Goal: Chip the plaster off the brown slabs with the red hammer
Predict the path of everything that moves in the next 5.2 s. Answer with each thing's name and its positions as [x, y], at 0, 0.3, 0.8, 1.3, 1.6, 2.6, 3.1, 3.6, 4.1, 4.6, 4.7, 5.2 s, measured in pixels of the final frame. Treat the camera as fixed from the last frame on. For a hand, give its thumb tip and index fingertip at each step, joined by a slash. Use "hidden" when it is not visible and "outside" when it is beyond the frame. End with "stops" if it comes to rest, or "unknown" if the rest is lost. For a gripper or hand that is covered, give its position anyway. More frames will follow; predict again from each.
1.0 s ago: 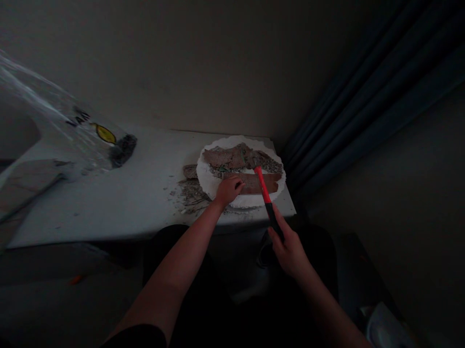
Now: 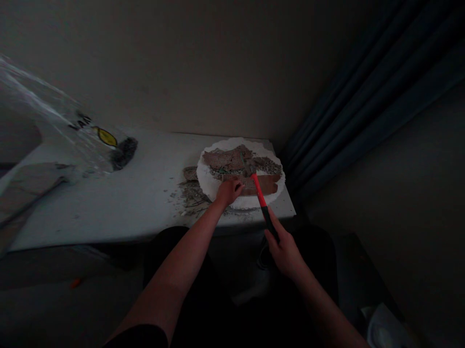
red hammer with black grip: [262, 201] [263, 200] [259, 206] [258, 207] [265, 205] [272, 206] [275, 207] [275, 207] [276, 207] [275, 207] [274, 206] [268, 202]
left hand: [243, 186]/[241, 189] [243, 187]/[241, 189] [241, 192]/[240, 179] [236, 187]/[239, 176] [221, 174]/[222, 167] [202, 184]/[203, 181] [236, 184]/[241, 182] [242, 179]/[242, 178] [246, 185]/[246, 185] [245, 184]/[245, 185] [245, 185]/[245, 185] [245, 187]/[244, 178]

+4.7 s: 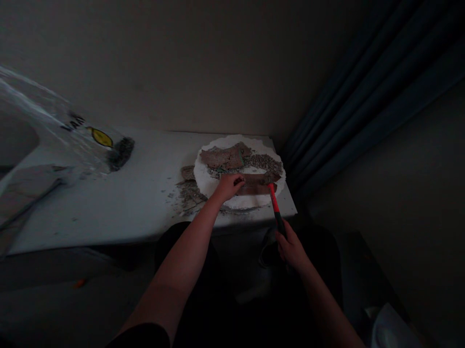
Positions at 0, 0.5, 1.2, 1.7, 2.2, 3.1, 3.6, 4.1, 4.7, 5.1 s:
red hammer with black grip: [274, 205] [267, 201] [266, 200] [262, 205] [264, 204] [258, 209] [266, 210] [274, 212] stops
left hand: [244, 183]/[244, 184] [244, 186]/[242, 176] [244, 186]/[242, 177] [243, 188]/[241, 176] [240, 186]/[240, 172] [190, 192]/[190, 189] [197, 206]/[195, 204] [227, 176]/[226, 173] [242, 177]/[243, 173] [245, 189]/[249, 189]

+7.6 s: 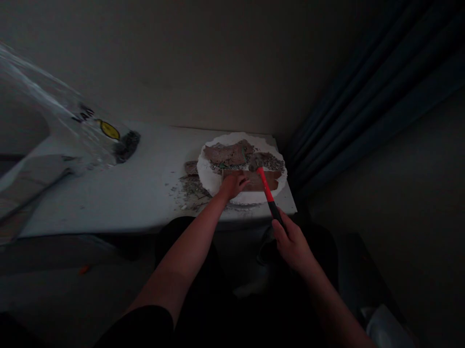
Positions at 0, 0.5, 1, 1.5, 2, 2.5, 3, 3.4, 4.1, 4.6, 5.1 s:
red hammer with black grip: [270, 197] [267, 197] [266, 200] [273, 192] [264, 199] [270, 196] [265, 199] [268, 198] [267, 201] [261, 205] [270, 206]
left hand: [249, 181]/[247, 183] [249, 182]/[247, 184] [250, 182]/[247, 184] [249, 181]/[247, 184] [249, 181]/[247, 184] [249, 182]/[247, 184] [249, 182]/[247, 184] [248, 182]/[246, 185] [239, 178]/[244, 168] [238, 179]/[244, 168] [203, 168]/[202, 163]
right hand: [272, 222]/[269, 207] [271, 221]/[268, 205] [272, 221]/[269, 207] [272, 220]/[271, 204] [270, 223]/[266, 209] [271, 222]/[269, 207] [269, 225]/[266, 209] [270, 225]/[269, 208] [268, 225]/[267, 209] [265, 227]/[264, 212] [273, 228]/[270, 215]

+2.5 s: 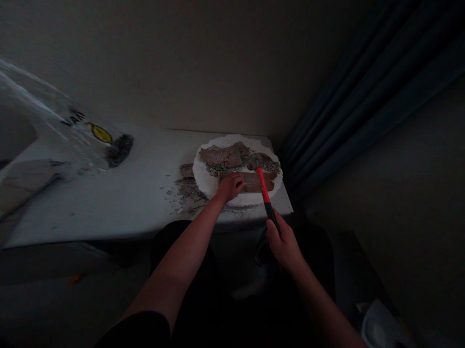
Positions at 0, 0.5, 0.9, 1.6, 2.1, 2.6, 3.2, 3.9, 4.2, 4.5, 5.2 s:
red hammer with black grip: [266, 197] [261, 201] [264, 200] [263, 202] [257, 207] [266, 207] stops
left hand: [245, 184]/[243, 187] [245, 184]/[243, 186] [244, 184]/[242, 187] [235, 181]/[240, 170] [234, 181]/[240, 170] [199, 171]/[198, 166] [203, 202]/[202, 199] [244, 182]/[246, 181] stops

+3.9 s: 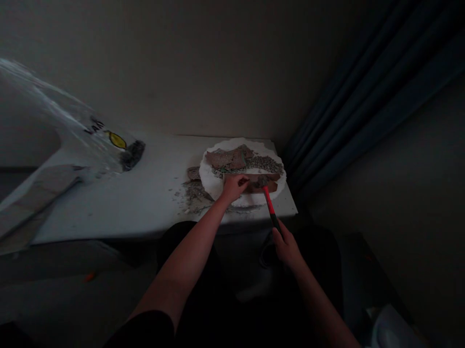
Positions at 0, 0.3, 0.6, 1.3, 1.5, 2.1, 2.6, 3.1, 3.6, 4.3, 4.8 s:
red hammer with black grip: [271, 208] [271, 208] [271, 207] [271, 208] [271, 208] [268, 200] [270, 199] [267, 200] [264, 202] [268, 202] [263, 202]
left hand: [249, 183]/[250, 181] [248, 180]/[250, 180] [249, 181]/[250, 181] [248, 181]/[250, 180] [249, 181]/[250, 180] [250, 182]/[249, 182] [250, 182]/[250, 183] [250, 184]/[250, 183] [249, 183]/[249, 183] [249, 184]/[249, 184] [240, 181]/[242, 171]
right hand: [274, 229]/[271, 218] [274, 230]/[272, 219] [275, 229]/[272, 218] [275, 229]/[272, 218] [275, 229]/[272, 219] [274, 220]/[270, 208] [273, 222]/[270, 209] unknown

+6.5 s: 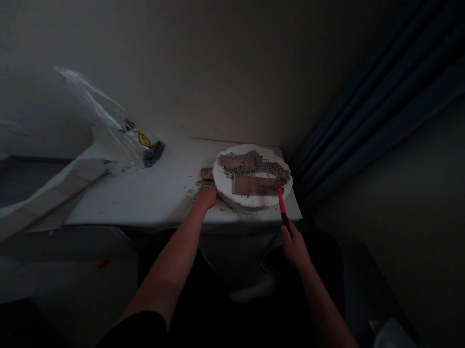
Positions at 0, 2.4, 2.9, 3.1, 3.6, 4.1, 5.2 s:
red hammer with black grip: [283, 209] hidden hidden hidden [280, 199] [275, 202] [276, 207]
left hand: [218, 195]/[218, 191] [260, 185]/[260, 185] [260, 185]/[260, 185] [260, 185]/[260, 186] [259, 186]/[259, 186] [251, 183]/[253, 174] [210, 181]/[212, 176]

